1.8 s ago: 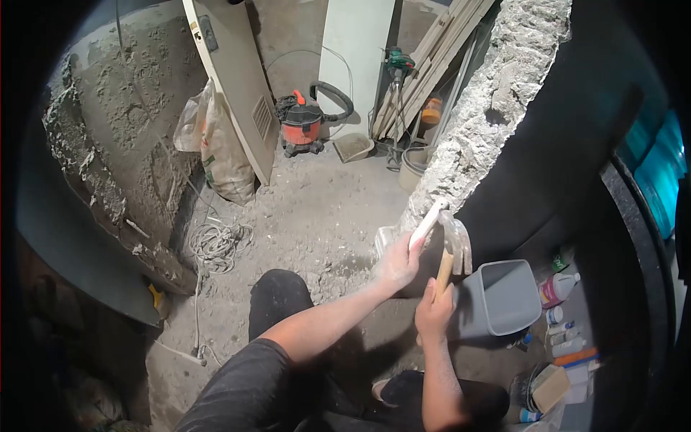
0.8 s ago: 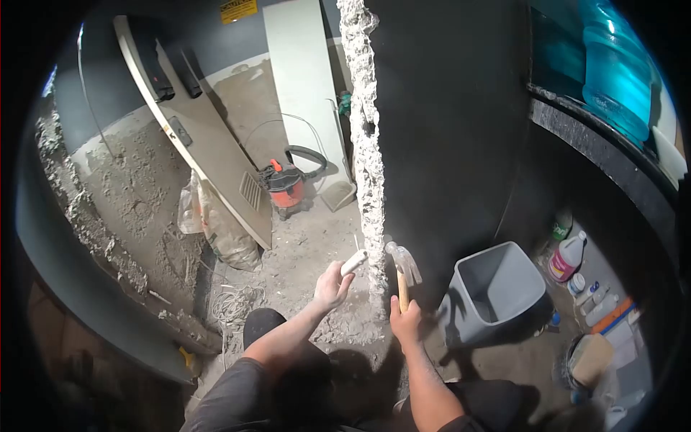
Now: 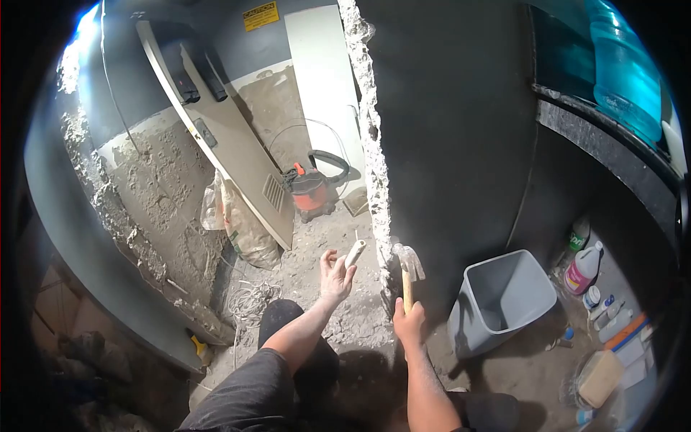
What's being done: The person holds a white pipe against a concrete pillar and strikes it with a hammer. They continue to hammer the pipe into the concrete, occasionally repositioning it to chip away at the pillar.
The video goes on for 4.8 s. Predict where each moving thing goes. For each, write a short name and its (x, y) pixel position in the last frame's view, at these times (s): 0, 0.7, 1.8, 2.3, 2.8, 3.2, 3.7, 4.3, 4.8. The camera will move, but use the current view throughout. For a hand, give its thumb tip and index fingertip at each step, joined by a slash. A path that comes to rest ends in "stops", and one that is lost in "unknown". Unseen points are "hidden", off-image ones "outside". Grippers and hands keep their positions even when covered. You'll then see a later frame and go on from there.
short white pipe with a nail: (353, 255) (370, 235) (369, 240) (369, 240) (368, 237) (368, 238) (369, 237) (370, 233) (365, 232)
claw hammer with wooden handle: (407, 283) (406, 283) (377, 288) (388, 278) (383, 276) (388, 273) (394, 298) (366, 280) (387, 295)
left hand: (354, 266)/(347, 255) (365, 249)/(362, 241) (361, 250)/(355, 247) (361, 251)/(356, 247) (361, 249)/(355, 244) (360, 249)/(356, 243) stops
right hand: (398, 298)/(407, 311) (395, 298)/(405, 311) (376, 281)/(384, 287) (386, 286)/(391, 286) (387, 282)/(392, 289) (386, 289)/(392, 284) (381, 283)/(388, 289) (366, 287)/(373, 293) (387, 281)/(388, 287)

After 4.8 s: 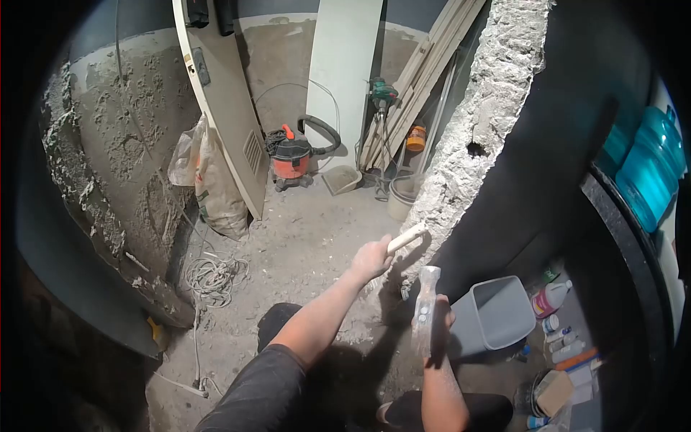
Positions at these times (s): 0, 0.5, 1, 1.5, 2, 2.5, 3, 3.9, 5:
short white pipe with a nail: (402, 240) (398, 239) (400, 232) (337, 216) (339, 252) (407, 250) (351, 207) (317, 274) (385, 154)
claw hammer with wooden handle: (425, 314) (421, 271) (420, 285) (417, 300) (374, 354) (379, 357) (422, 297) (448, 345) (468, 277)
left hand: (391, 253)/(387, 243) (391, 252)/(387, 242) (390, 249)/(385, 240) (356, 224)/(353, 230) (351, 260)/(350, 267) (404, 261)/(402, 249) (361, 222)/(361, 223) (320, 283)/(302, 291) (381, 155)/(394, 167)
right hand: (428, 300)/(427, 306) (420, 292)/(427, 292) (415, 293)/(421, 297) (403, 312)/(413, 320) (366, 358)/(365, 360) (376, 364)/(374, 366) (413, 331)/(413, 324) (447, 319)/(451, 328) (457, 300)/(440, 315)

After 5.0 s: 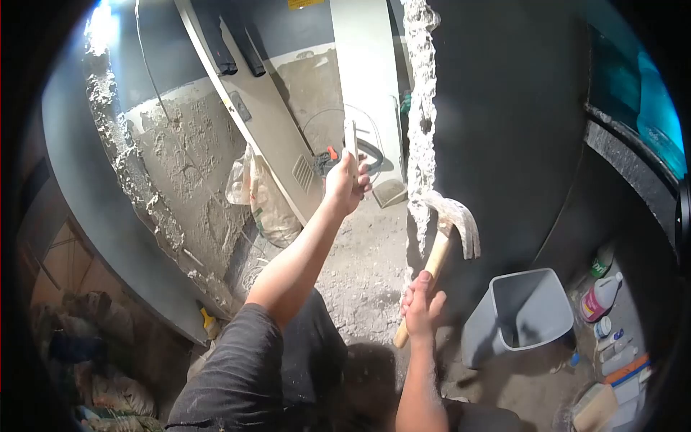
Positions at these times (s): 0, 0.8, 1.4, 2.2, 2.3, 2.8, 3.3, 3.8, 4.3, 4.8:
short white pipe with a nail: (351, 149) (387, 115) (376, 169) (404, 226) stops
claw hammer with wooden handle: (438, 251) (454, 252) (426, 258) (443, 277) (442, 279) (431, 295) (431, 311) (437, 315) (424, 280) (418, 294)
left hand: (346, 150)/(363, 158) (376, 112)/(395, 129) (378, 182)/(381, 184) (395, 240)/(392, 230) (396, 241)/(393, 230) (398, 241)/(391, 236) stops
right hand: (424, 273)/(412, 291) (436, 277)/(422, 295) (417, 281)/(407, 297) (421, 285)/(422, 297) (420, 286)/(421, 302) (414, 284)/(415, 299) (408, 293)/(418, 286) (408, 297)/(418, 292) (411, 282)/(415, 289) (404, 282)/(407, 289)

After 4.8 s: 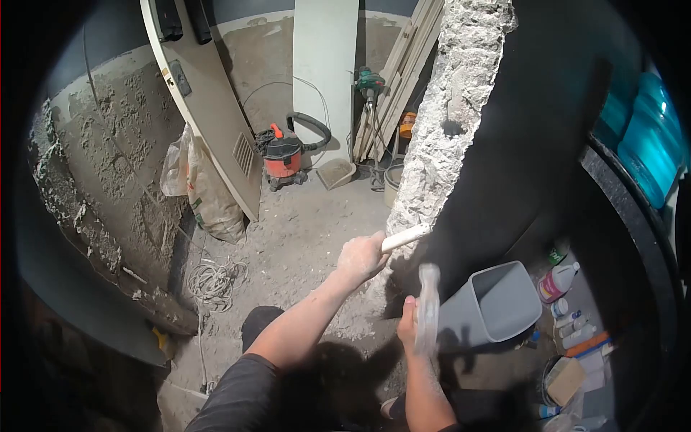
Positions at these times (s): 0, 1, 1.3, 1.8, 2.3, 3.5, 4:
short white pipe with a nail: (402, 238) (393, 233) (391, 250) (398, 241) (393, 238) (394, 232) (373, 215)
claw hammer with wooden handle: (425, 311) (443, 336) (438, 318) (429, 336) (414, 291) (416, 320) (403, 311)
left hand: (387, 249)/(379, 246) (387, 242)/(381, 242) (386, 254)/(378, 257) (385, 250)/(378, 247) (380, 243)/(374, 242) (383, 244)/(377, 238) (377, 233)/(378, 233)
right hand: (409, 300)/(410, 306) (415, 306)/(412, 316) (408, 304)/(408, 317) (402, 307)/(400, 318) (394, 300)/(404, 300) (414, 300)/(414, 303) (401, 299)/(407, 313)

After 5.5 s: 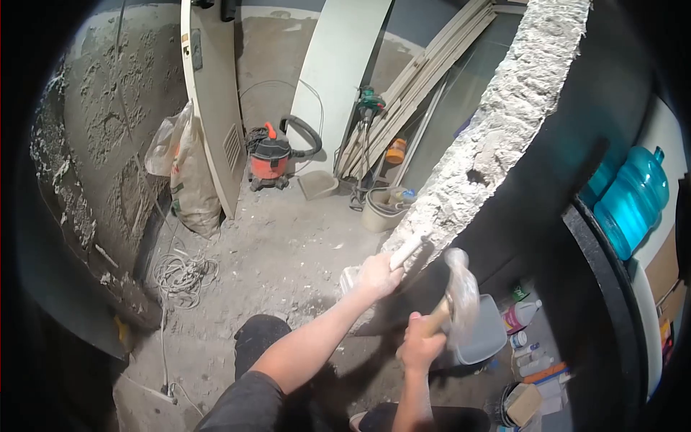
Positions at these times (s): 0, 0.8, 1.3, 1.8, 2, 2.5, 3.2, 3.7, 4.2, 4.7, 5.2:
short white pipe with a nail: (403, 254) (418, 263) (410, 257) (404, 255) (405, 255) (408, 255) (411, 254) (405, 251) (404, 253) (397, 260) (414, 262)
claw hammer with wooden handle: (444, 310) (467, 331) (458, 332) (419, 294) (432, 330) (419, 343) (451, 315) (444, 334) (435, 316) (461, 313) (458, 312)
left hand: (397, 270)/(394, 267) (407, 281)/(400, 274) (404, 277)/(400, 270) (398, 272)/(397, 264) (396, 271)/(395, 265) (399, 271)/(397, 266) (398, 273)/(394, 268) (397, 269)/(392, 265) (389, 267)/(387, 261) (397, 276)/(389, 262) (408, 278)/(407, 262)
right hand: (417, 316)/(415, 324) (458, 348)/(437, 333) (438, 339)/(423, 336) (406, 317)/(408, 315) (416, 329)/(406, 329) (409, 332)/(405, 333) (440, 332)/(417, 331) (431, 340)/(414, 329) (418, 334)/(412, 328) (453, 327)/(431, 329) (453, 329)/(430, 333)

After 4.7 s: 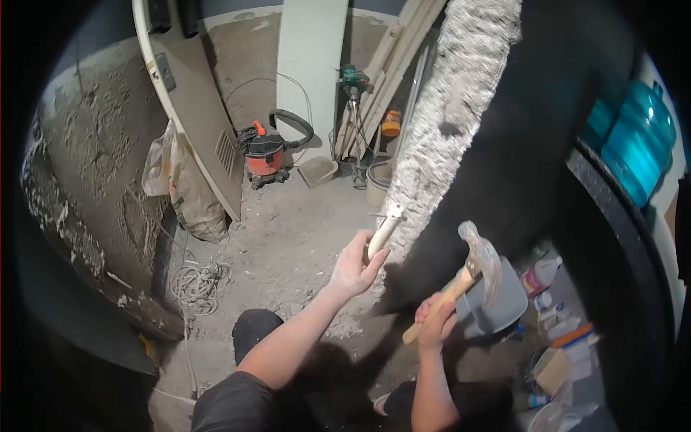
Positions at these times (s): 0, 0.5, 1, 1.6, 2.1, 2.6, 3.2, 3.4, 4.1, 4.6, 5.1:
short white pipe with a nail: (382, 233) (405, 233) (411, 236) (366, 220) (380, 230) (390, 232) (390, 230) (389, 228) (393, 235) (404, 255) (399, 242)
claw hammer with wooden handle: (461, 283) (460, 282) (446, 277) (448, 277) (428, 280) (402, 305) (388, 292) (373, 321) (408, 308) (436, 298) (442, 303)
left hand: (384, 251)/(374, 237) (400, 251)/(397, 234) (413, 253)/(412, 244) (371, 240)/(362, 225) (389, 249)/(387, 251) (396, 247)/(394, 245) (394, 247)/(394, 245) (394, 244)/(393, 244) (398, 247)/(392, 245) (397, 259)/(396, 256) (399, 253)/(398, 249)
right hand: (453, 300)/(430, 303) (454, 302)/(431, 307) (444, 294)/(420, 303) (444, 295)/(420, 302) (424, 302)/(406, 310) (395, 312)/(399, 311) (389, 309)/(406, 309) (392, 311)/(406, 309) (406, 310)/(411, 309) (416, 308)/(415, 306) (426, 311)/(419, 309)

